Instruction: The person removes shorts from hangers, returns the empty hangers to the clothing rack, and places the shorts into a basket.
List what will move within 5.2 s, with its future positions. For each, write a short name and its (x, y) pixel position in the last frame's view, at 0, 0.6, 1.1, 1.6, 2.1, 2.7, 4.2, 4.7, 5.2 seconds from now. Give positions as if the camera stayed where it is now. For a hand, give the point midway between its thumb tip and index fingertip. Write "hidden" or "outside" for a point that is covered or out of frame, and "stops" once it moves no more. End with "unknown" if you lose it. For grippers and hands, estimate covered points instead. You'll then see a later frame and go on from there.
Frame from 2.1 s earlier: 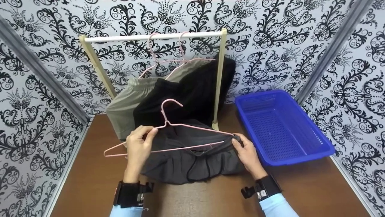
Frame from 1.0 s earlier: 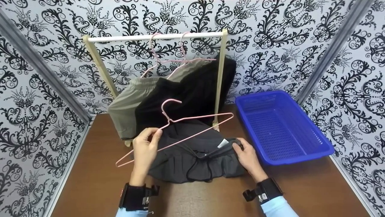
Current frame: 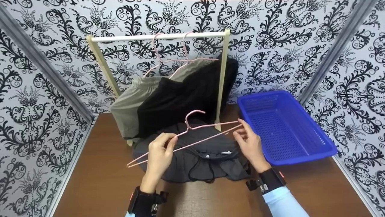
pink wire hanger: (189, 136) (190, 134) (193, 129) (188, 123) (179, 114) (169, 104) (170, 87) (175, 82) (187, 73)
left hand: (178, 139) (173, 140) (160, 143) (154, 141) (143, 136) (133, 129) (136, 111) (143, 104) (157, 92)
right hand: (237, 128) (233, 129) (237, 126) (240, 128) (237, 138) (235, 139) unknown

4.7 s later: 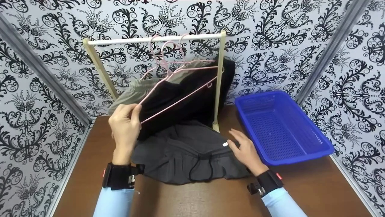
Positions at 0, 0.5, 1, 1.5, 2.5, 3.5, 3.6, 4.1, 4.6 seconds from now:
pink wire hanger: (172, 84) (184, 75) (193, 71) (197, 71) (198, 75) stops
left hand: (141, 107) (154, 94) (165, 89) (172, 87) (173, 93) (179, 118) (180, 122) (182, 138) (183, 144)
right hand: (230, 138) (230, 138) (231, 138) (231, 138) (229, 143) (227, 141) (226, 142) (217, 152) (213, 156)

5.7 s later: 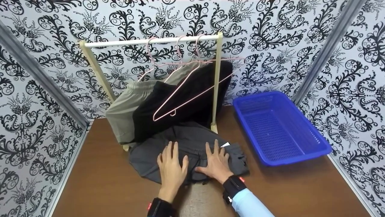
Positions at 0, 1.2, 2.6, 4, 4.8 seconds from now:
dark gray shorts: (190, 153) (191, 154) (202, 158) (228, 130) (246, 109)
left hand: (182, 151) (178, 151) (179, 150) (184, 143) (187, 140)
right hand: (202, 158) (209, 157) (233, 153) (248, 125) (265, 107)

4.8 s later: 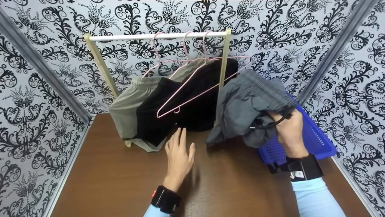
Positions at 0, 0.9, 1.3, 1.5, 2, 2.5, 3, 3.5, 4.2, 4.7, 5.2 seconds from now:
dark gray shorts: (253, 108) (300, 100) (299, 110) (292, 116) (273, 126) (271, 130) (271, 131) (274, 133) stops
left hand: (190, 138) (190, 138) (190, 139) (189, 139) (188, 140) (189, 141) (188, 143) (185, 144) (182, 139) (181, 134) (178, 128)
right hand: (272, 107) (323, 103) (319, 110) (306, 116) (290, 131) (279, 137) (275, 141) (269, 130) (238, 134) (227, 138) (222, 139)

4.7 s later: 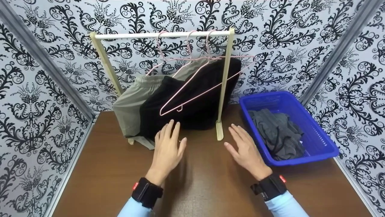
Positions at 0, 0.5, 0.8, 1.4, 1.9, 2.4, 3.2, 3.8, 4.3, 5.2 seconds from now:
pink wire hanger: (190, 63) (190, 63) (190, 63) (190, 63) (190, 63) (190, 63) (190, 64) (190, 63) (186, 61) (175, 62)
left hand: (183, 132) (181, 126) (179, 120) (175, 100) (171, 91) (168, 90) (167, 91) (163, 90) (158, 88) (148, 93)
right hand: (229, 137) (224, 138) (223, 135) (225, 130) (225, 129) (224, 133) stops

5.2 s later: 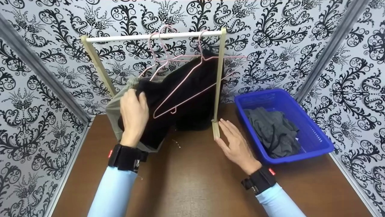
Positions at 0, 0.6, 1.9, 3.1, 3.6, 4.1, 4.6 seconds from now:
black shorts: (177, 99) (176, 104) (178, 117) (176, 127) (173, 134) (172, 140) (173, 142)
pink wire hanger: (168, 63) (161, 73) (160, 97) (154, 117) (154, 125) (164, 131) (173, 133)
left hand: (142, 95) (136, 106) (142, 130) (142, 152) (142, 159) (148, 166) (152, 166)
right hand: (219, 132) (218, 135) (221, 137) (223, 139) (224, 140) (225, 141) (228, 140)

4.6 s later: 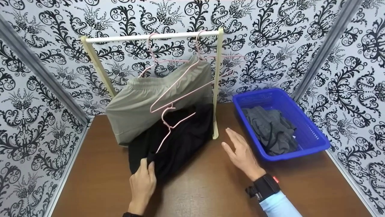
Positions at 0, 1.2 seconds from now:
black shorts: (172, 141) (186, 141)
pink wire hanger: (172, 131) (197, 134)
left hand: (151, 164) (161, 148)
right hand: (226, 138) (233, 133)

